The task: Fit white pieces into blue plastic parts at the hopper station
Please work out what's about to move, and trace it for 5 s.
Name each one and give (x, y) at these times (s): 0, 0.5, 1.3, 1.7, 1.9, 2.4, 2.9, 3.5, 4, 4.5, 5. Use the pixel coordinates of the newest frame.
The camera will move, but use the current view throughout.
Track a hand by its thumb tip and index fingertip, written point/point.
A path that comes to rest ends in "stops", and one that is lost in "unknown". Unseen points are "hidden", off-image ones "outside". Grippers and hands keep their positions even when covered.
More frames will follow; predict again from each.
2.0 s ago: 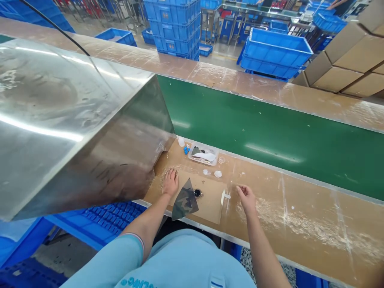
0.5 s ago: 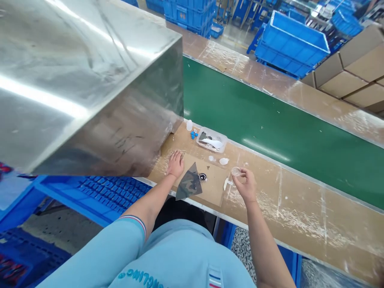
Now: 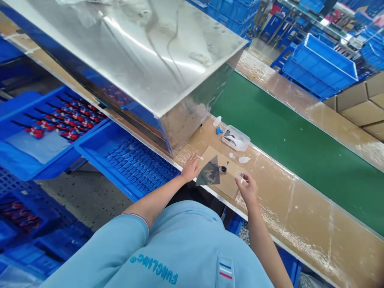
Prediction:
clear round plastic lid: (243, 178) (237, 177) hidden hidden hidden hidden hidden hidden (236, 178) (263, 181) (263, 169)
right hand: (236, 178)/(239, 175) (231, 177)/(235, 173) (230, 171)/(228, 167) (231, 171)/(228, 167) (231, 171)/(228, 167) (231, 169)/(228, 166) (231, 171)/(229, 168) (230, 173)/(228, 168) (231, 176)/(234, 175) (261, 178)/(262, 181) (263, 167)/(264, 169)

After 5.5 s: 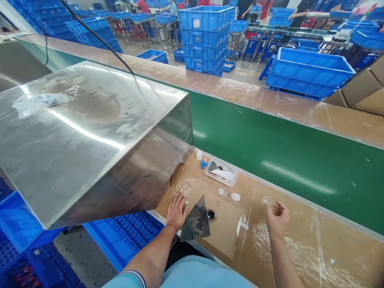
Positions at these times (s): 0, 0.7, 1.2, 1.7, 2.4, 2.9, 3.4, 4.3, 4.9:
small white plastic bottle: (199, 154) (200, 154) (242, 159) (252, 184) stops
bunch of small blue plastic parts: (204, 164) (204, 164) (204, 164) (204, 164) (204, 165) (201, 168) (198, 172) (184, 249) (189, 287)
left hand: (186, 205)/(185, 197) (186, 207)/(187, 198) (186, 207)/(187, 198) (187, 207)/(186, 197) (203, 169)/(206, 157) (206, 166)/(206, 165) (196, 164)/(199, 169) (181, 228)/(188, 232) (189, 275)/(189, 268)
right hand: (267, 201)/(273, 199) (199, 157)/(200, 152) (239, 163)/(240, 158) (250, 186)/(251, 180) (275, 258)/(282, 250) unknown

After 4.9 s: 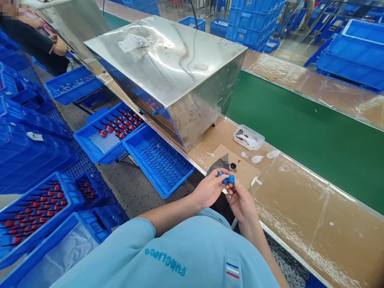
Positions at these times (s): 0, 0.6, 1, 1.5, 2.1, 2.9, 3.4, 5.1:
bunch of small blue plastic parts: (227, 178) (230, 180) (232, 182) (231, 182) (229, 181) (239, 196) (247, 199) (269, 235)
left hand: (227, 175)/(226, 172) (224, 172)/(228, 173) (224, 172)/(233, 171) (226, 174)/(231, 173) (227, 173)/(226, 175) (241, 184)/(240, 189) (253, 199)/(253, 193) (280, 254)/(270, 246)
right hand: (236, 181)/(230, 183) (241, 184)/(235, 183) (244, 189)/(242, 185) (241, 188)/(239, 184) (244, 189)/(242, 186) (245, 198)/(240, 192) (253, 205)/(247, 198) (282, 249)/(272, 240)

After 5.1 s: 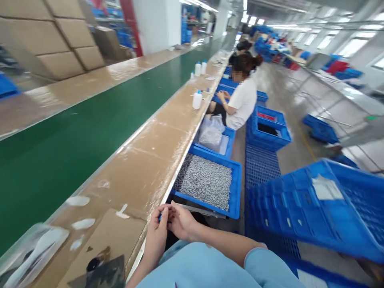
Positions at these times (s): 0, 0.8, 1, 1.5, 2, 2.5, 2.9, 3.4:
bunch of small blue plastic parts: (160, 217) (208, 240) (219, 240) (256, 266) outside outside outside outside
left hand: (169, 206)/(171, 208) (215, 251)/(217, 241) (219, 247)/(221, 236) (247, 255)/(246, 245) (257, 269)/(252, 259) (253, 282)/(246, 271) outside/(246, 284) outside
right hand: (169, 199)/(165, 207) (210, 221)/(209, 224) (222, 227)/(221, 229) (260, 255)/(260, 254) (283, 279)/(285, 280) outside outside outside

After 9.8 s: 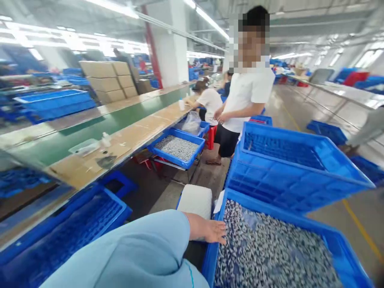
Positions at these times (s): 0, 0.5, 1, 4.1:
left hand: (220, 240)/(223, 243) (205, 259)/(215, 253) (193, 215)/(188, 222) outside

